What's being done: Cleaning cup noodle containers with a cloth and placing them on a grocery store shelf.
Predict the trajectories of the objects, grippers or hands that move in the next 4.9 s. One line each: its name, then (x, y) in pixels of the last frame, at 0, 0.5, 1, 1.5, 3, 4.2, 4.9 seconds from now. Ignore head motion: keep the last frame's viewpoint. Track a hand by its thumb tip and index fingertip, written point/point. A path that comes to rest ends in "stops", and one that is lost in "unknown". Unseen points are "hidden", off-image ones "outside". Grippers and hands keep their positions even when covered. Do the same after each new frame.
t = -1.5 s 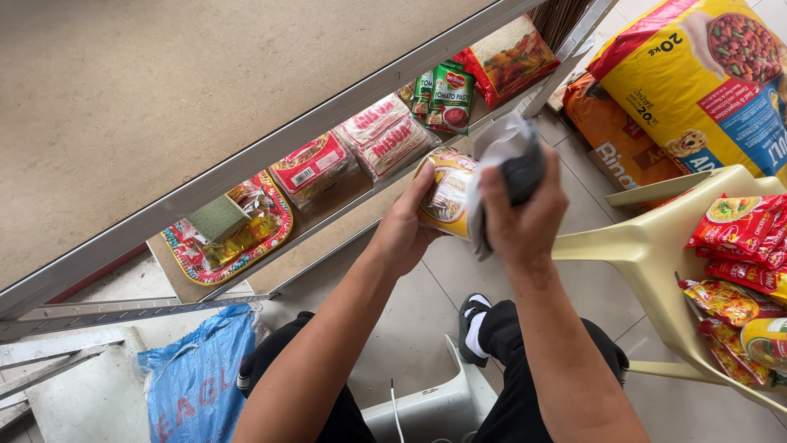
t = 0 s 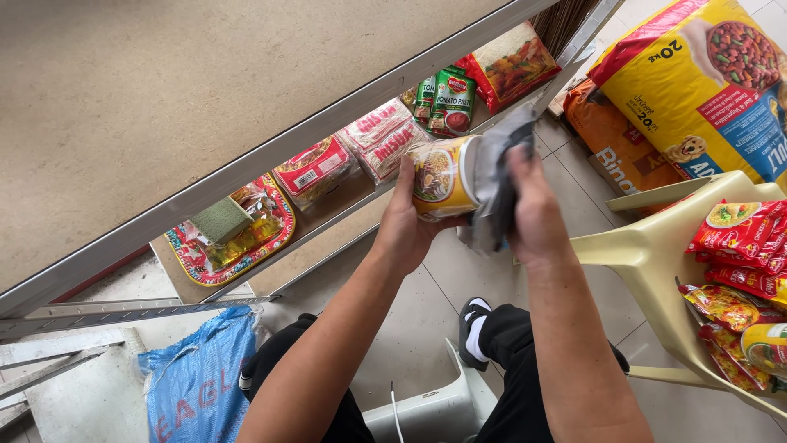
grey cleaning cloth: (498, 182) (520, 157) (504, 173) (499, 161) (490, 178) (483, 183) (487, 185)
left hand: (399, 156)/(449, 155) (410, 158)/(457, 161) (399, 152)/(445, 154) (408, 152)/(444, 154) (427, 170)/(389, 133) (396, 156)/(420, 151) (404, 158)/(437, 155)
right hand: (528, 150)/(499, 139) (502, 161)/(509, 136) (487, 178)/(486, 145) (517, 166)/(531, 122) (494, 166)/(488, 151) (514, 162)/(485, 148) (504, 167)/(484, 168)

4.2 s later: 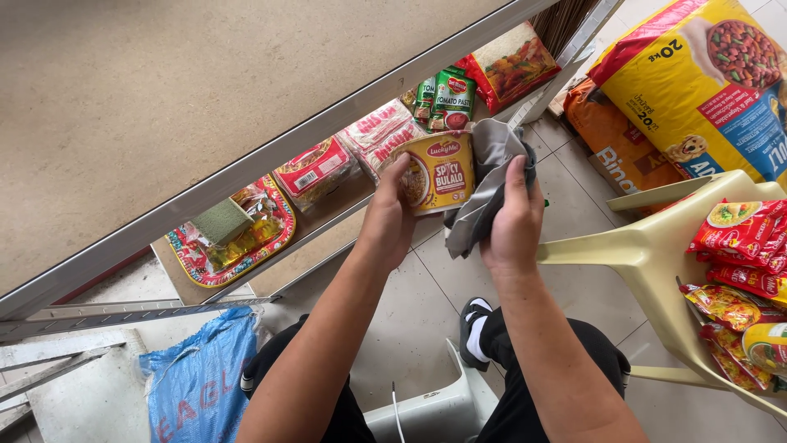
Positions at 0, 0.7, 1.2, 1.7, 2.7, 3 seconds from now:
yellow Spicy Bulalo noodle cup: (437, 174) (439, 176) (434, 176) (472, 183) (441, 204) (445, 204)
grey cleaning cloth: (489, 182) (493, 184) (474, 200) (487, 231) (481, 191) (488, 192)
left hand: (401, 154)/(426, 148) (410, 156)/(442, 153) (437, 176)/(411, 155) (475, 205)/(443, 156) (475, 238)/(431, 166) (479, 238)/(432, 162)
right hand: (521, 161)/(492, 146) (511, 166)/(491, 167) (452, 193)/(473, 159) (537, 156)/(479, 150) (511, 174)/(483, 195) (476, 193)/(467, 188)

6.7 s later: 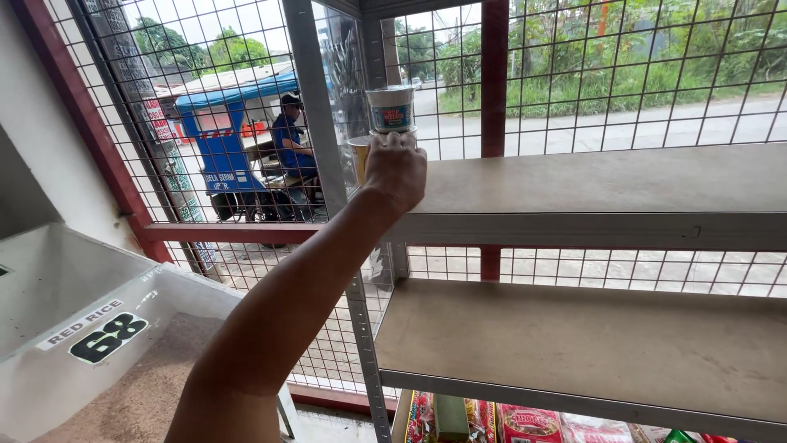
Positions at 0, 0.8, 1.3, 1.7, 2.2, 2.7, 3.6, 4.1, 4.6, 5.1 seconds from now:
yellow Spicy Bulalo noodle cup: (364, 160) (383, 148) (383, 148) hidden hidden hidden hidden hidden hidden hidden
grey cleaning cloth: hidden hidden hidden outside outside (429, 439) outside outside outside outside
left hand: (403, 166)/(399, 155) (455, 190)/(438, 177) outside outside outside outside outside outside outside outside

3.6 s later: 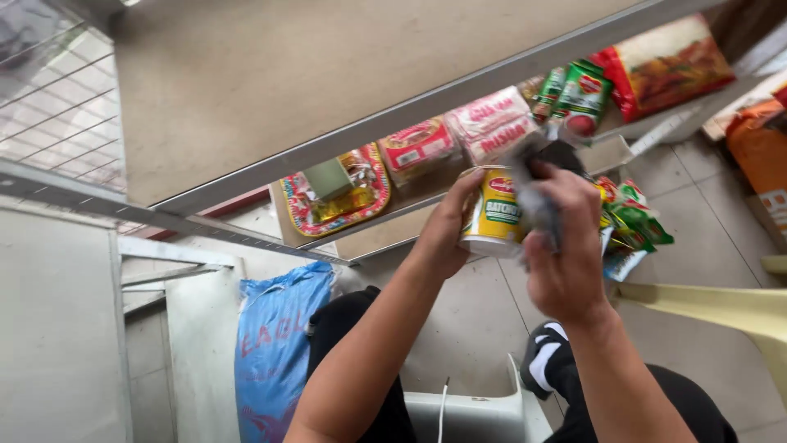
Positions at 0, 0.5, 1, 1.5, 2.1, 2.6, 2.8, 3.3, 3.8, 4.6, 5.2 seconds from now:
grey cleaning cloth: (544, 185) (573, 235) (656, 223) (677, 203) (654, 227) (622, 230) (677, 216) (676, 210) (635, 229) (661, 215) (661, 230)
yellow Batchoy noodle cup: (498, 212) (522, 248) (580, 248) (609, 250) (627, 229) (613, 219) (621, 240) (614, 235) (612, 210) (613, 204) (630, 216)
left hand: (476, 172)/(503, 175) (528, 202)/(544, 200) (572, 215)/(584, 213) (575, 199)/(595, 207) (588, 192)/(591, 188) (572, 200)/(580, 185) (570, 207)/(573, 191) (571, 193)/(584, 190) (579, 190)/(587, 181) (562, 179)/(584, 180) (590, 200)/(607, 204)
right hand: (593, 202)/(599, 163) (531, 255)/(575, 199) (590, 247)/(645, 208) (608, 261)/(643, 219) (644, 240)/(717, 202) (616, 252)/(695, 203) (597, 245)/(642, 204) (625, 232)/(669, 202) (618, 245)/(678, 199) (642, 222)/(683, 197) (611, 243)/(690, 197)

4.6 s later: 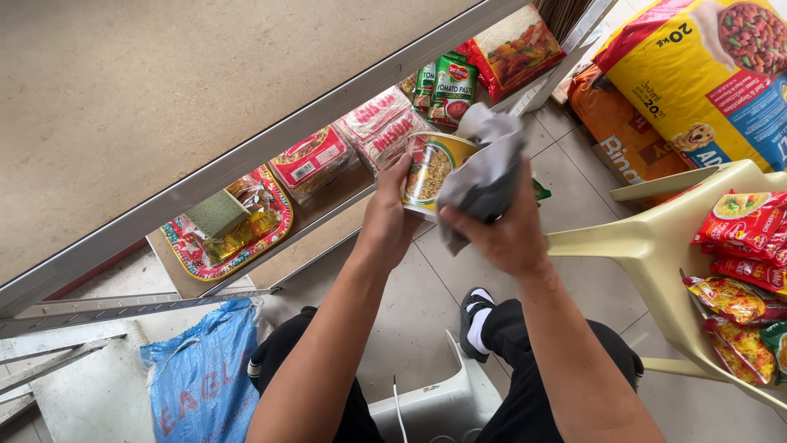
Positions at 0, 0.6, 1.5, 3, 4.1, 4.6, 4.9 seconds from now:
grey cleaning cloth: (483, 172) (487, 185) (526, 159) (485, 170) (543, 138) (539, 143) (531, 151)
yellow Batchoy noodle cup: (435, 176) (446, 185) (458, 179) (435, 170) (461, 182) stops
left hand: (403, 158)/(427, 152) (432, 171)/(451, 169) (445, 183)/(443, 161) (435, 186)/(422, 143) (461, 199)/(443, 162) (458, 193)/(443, 156) (447, 187)/(436, 153)
right hand: (470, 183)/(496, 151) (454, 208)/(500, 150) (483, 210)/(513, 160) (464, 205)/(493, 148) (491, 180)/(510, 153) (500, 166)/(516, 152) (478, 199)/(501, 163)

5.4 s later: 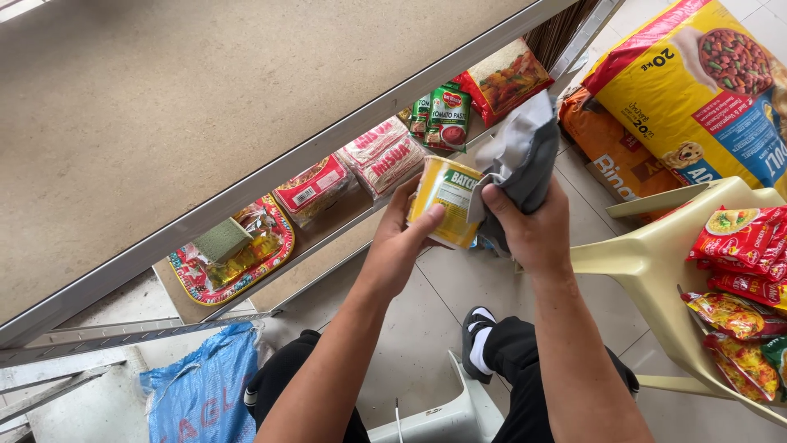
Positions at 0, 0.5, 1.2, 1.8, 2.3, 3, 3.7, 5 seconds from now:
grey cleaning cloth: (519, 162) (512, 166) (469, 192) (504, 181) (523, 171) (510, 173) (476, 202) (491, 192)
yellow Batchoy noodle cup: (448, 202) (442, 206) (427, 203) (436, 208) (446, 204) (440, 206) (436, 193) (440, 195)
left hand: (429, 205)/(427, 177) (433, 209)/(427, 186) (407, 190)/(421, 179) (421, 197)/(428, 185) (433, 202)/(428, 180) (436, 206)/(427, 185) (406, 189)/(425, 172) (417, 190)/(425, 173)
right hand: (468, 216)/(488, 175) (471, 207)/(481, 179) (447, 253)/(469, 175) (465, 247)/(481, 190) (472, 213)/(485, 184) (473, 197)/(485, 188) (458, 221)/(477, 184) (460, 249)/(483, 181)

